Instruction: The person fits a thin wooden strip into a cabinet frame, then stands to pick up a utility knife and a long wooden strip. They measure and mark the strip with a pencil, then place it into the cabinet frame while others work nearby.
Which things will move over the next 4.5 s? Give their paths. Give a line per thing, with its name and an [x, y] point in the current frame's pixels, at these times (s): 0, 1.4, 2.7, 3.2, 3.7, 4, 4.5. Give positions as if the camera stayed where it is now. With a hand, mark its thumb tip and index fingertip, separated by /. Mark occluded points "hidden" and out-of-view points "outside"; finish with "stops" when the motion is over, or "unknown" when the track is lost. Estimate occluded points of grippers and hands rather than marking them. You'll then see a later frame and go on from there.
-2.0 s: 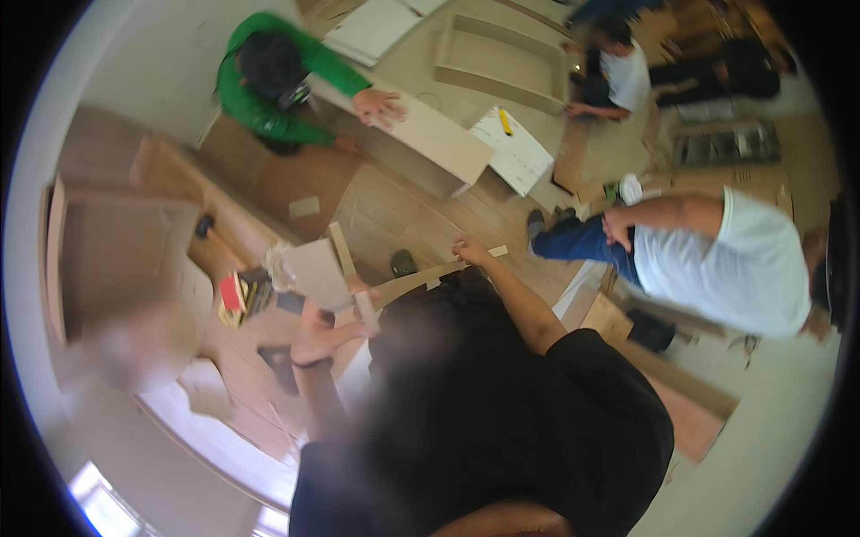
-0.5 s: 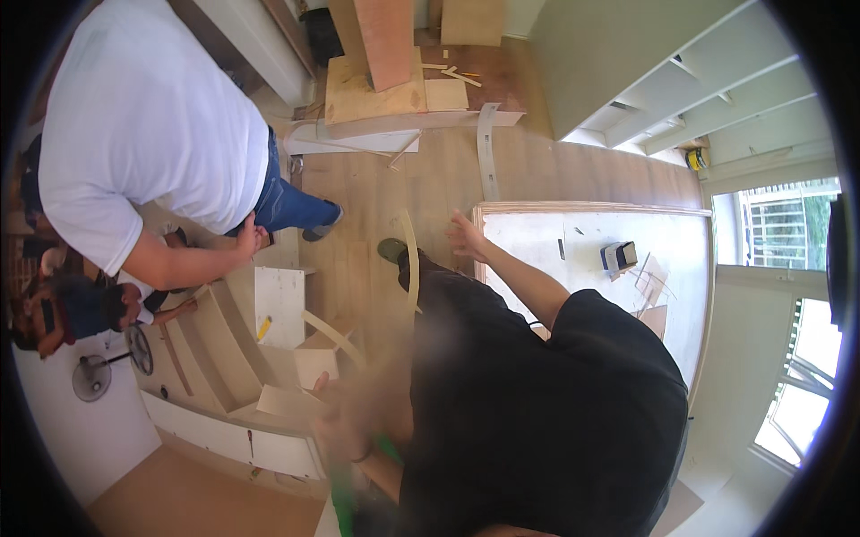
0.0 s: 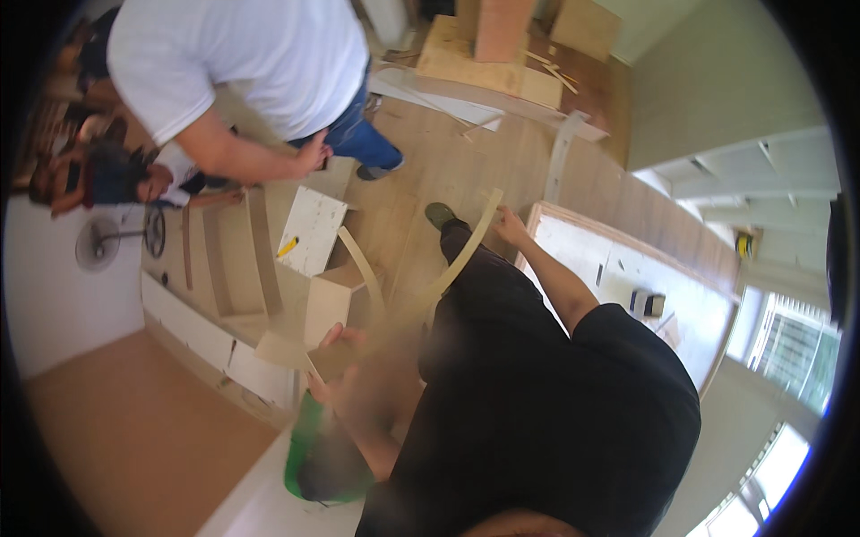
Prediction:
thin beige edging strip: [433, 289] [420, 368] [475, 456] [471, 462] [444, 458] [439, 445] [407, 366]
thin beige edging strip: [370, 282] [363, 413] [526, 386] [517, 406] [508, 424] [466, 431] [409, 403]
black rubber mallet with wooden handle: [463, 472] [463, 472] [463, 472] [459, 473] [424, 479] [353, 446] [235, 245]
left hand: [353, 364]/[329, 322] [354, 481]/[336, 463] [526, 469]/[509, 459] [522, 475]/[507, 466] [516, 485]/[494, 483] [491, 484]/[470, 475] [437, 453]/[429, 439]
right hand: [490, 224]/[500, 206] [445, 222]/[446, 219] [460, 443]/[459, 439] [466, 468]/[461, 463] [437, 467]/[432, 464] [362, 419]/[358, 416] [235, 236]/[242, 234]

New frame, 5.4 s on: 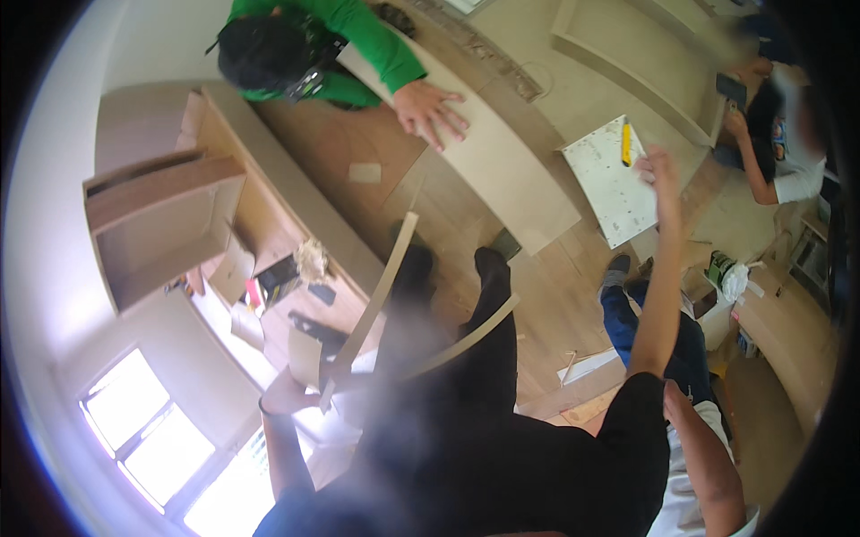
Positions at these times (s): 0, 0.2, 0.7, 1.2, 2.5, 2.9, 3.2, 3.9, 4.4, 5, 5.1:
thin beige edging strip: [443, 356] [409, 360] [328, 309] [396, 296] [454, 313] [455, 335] [458, 343] [428, 354] [419, 312] [425, 304] [424, 304]
thin beige edging strip: [378, 298] [366, 334] [271, 338] [328, 308] [332, 332] stops
left hand: [323, 407]/[333, 366] [307, 408]/[318, 370] [219, 332]/[230, 293] [275, 283]/[281, 251] [276, 313]/[284, 309] [286, 305]/[280, 311] [334, 323]/[324, 320] [350, 277]/[358, 277] [315, 231]/[339, 231] [320, 211]/[345, 214] [319, 210]/[344, 213]
right hand: [658, 160]/[646, 157] [521, 271]/[532, 256] [493, 348]/[499, 333] [610, 364]/[604, 358] [579, 413]/[574, 421] [564, 443]/[554, 452] [550, 464]/[539, 471] [553, 458]/[548, 454] [515, 390]/[516, 386] stops

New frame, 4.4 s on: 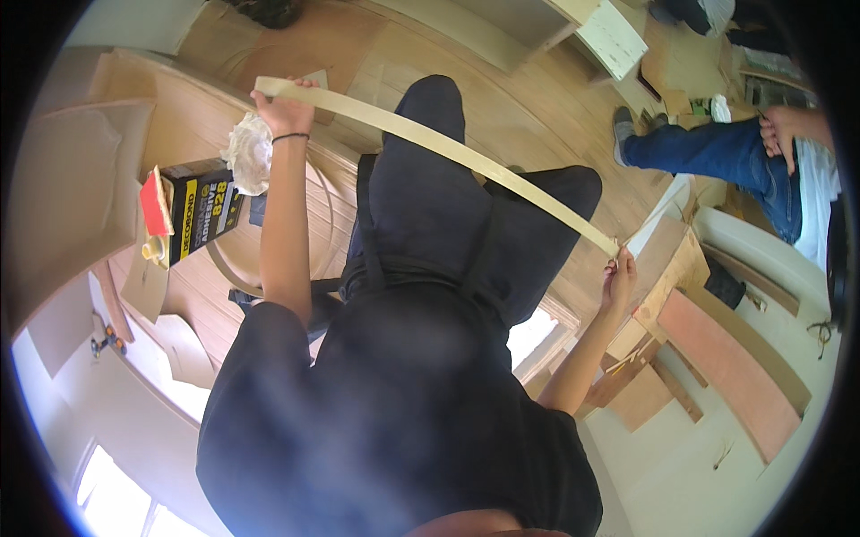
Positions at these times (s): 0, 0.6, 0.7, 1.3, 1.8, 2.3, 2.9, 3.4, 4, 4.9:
thin beige edging strip: [460, 153] [465, 138] [464, 135] [459, 133] [457, 144] [455, 150] [419, 212] [293, 258] [269, 246] [300, 215]
left hand: [254, 95]/[293, 80] [262, 66]/[304, 48] [260, 64]/[303, 46] [260, 64]/[299, 51] [256, 81]/[301, 59] [255, 79]/[301, 66] [205, 286]/[217, 264] [173, 315]/[188, 326] [171, 256]/[173, 264] [232, 142]/[211, 130]
right hand: [626, 249]/[621, 247] [616, 250]/[611, 245] [617, 248]/[611, 243] [622, 247]/[614, 240] [621, 257]/[613, 250] [626, 264]/[620, 255] [643, 213]/[632, 202] [332, 132]/[345, 143] [288, 143]/[298, 139] [329, 143]/[331, 143]

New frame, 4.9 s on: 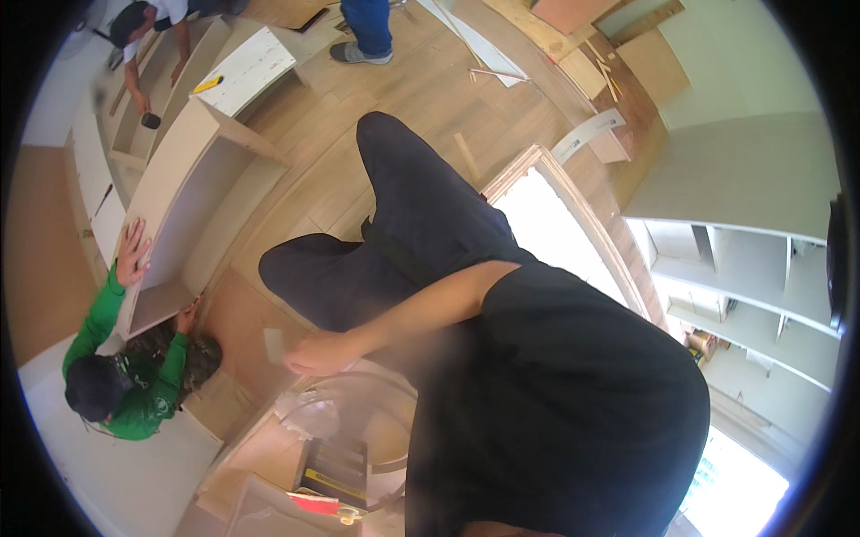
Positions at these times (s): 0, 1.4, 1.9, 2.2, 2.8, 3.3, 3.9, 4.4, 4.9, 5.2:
wide KEDING veneer strip: [585, 134] [563, 135] [635, 59] [409, 94] [277, 321] [276, 325] [303, 317] [307, 307] [310, 312] [316, 306]
right hand: [298, 373]/[301, 368] [616, 113]/[619, 115] [651, 76]/[646, 51] [499, 131]/[495, 17] [479, 143]/[442, 117] [476, 153]/[428, 127] [474, 174]/[450, 140] [461, 117]/[462, 109] [448, 142]/[438, 126] [446, 138]/[439, 122]

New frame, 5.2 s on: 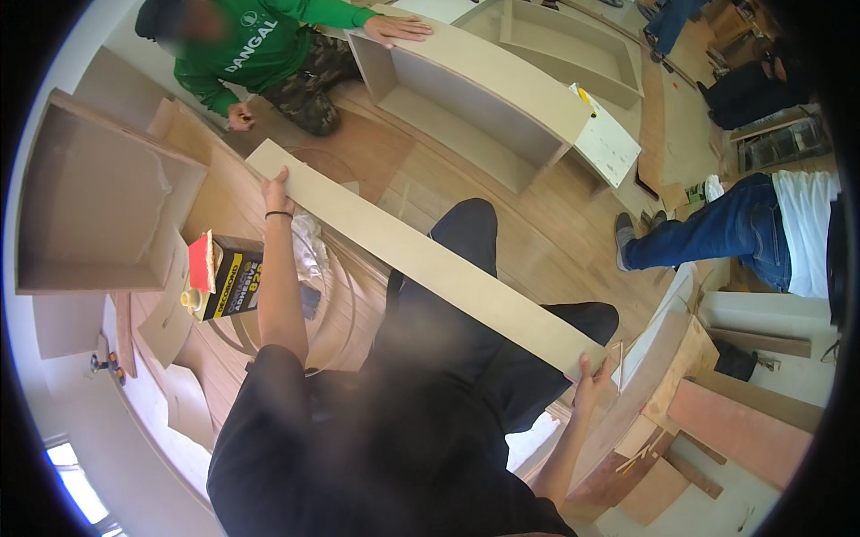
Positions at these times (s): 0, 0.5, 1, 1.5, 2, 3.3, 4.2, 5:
wide KEDING veneer strip: [427, 262] [455, 162] [443, 102] [444, 94] [457, 102] [412, 159] [498, 220] [705, 306]
left hand: [286, 167]/[278, 159] [300, 93]/[297, 90] [323, 53]/[322, 53] [336, 47]/[336, 43] [331, 45]/[329, 43] [239, 61]/[289, 35] [303, 11]/[332, 6] unknown
right hand: [587, 355]/[596, 345] [613, 254]/[619, 246] [578, 175]/[590, 165] [581, 178]/[587, 170] [577, 172]/[581, 164] [608, 235]/[613, 226] [529, 254]/[533, 254] [588, 422]/[578, 414]

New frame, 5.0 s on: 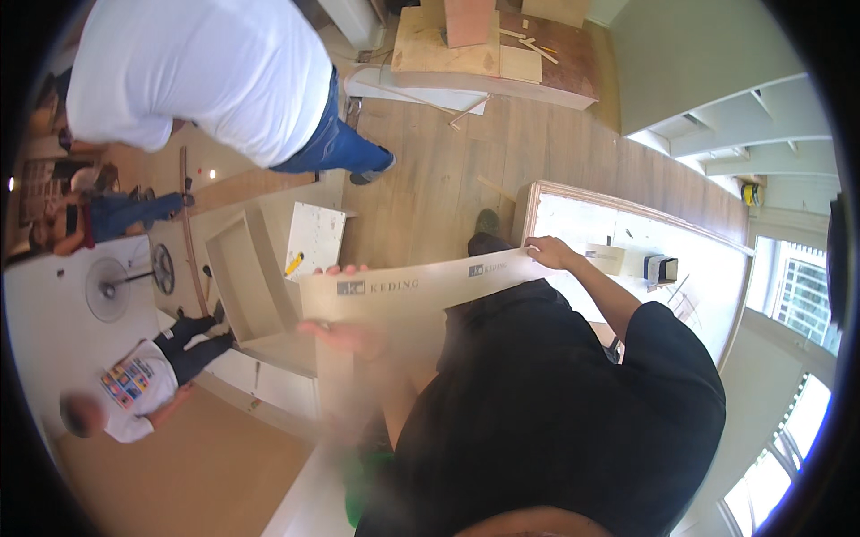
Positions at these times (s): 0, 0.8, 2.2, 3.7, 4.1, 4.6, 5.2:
wide KEDING veneer strip: [443, 285] [562, 120] [656, 198] [573, 32] [587, 97] [598, 172] [602, 173]
left hand: [297, 329]/[315, 271] outside [543, 64]/[538, 57] [564, 20]/[561, 16] [575, 120]/[556, 93] [600, 293]/[561, 263] [660, 265]/[621, 250]
right hand: [529, 250]/[526, 245] [537, 159]/[557, 120] [620, 195]/[643, 203] [613, 57]/[586, 28] [616, 64]/[613, 68] [591, 37]/[590, 34] [493, 19]/[482, 24]

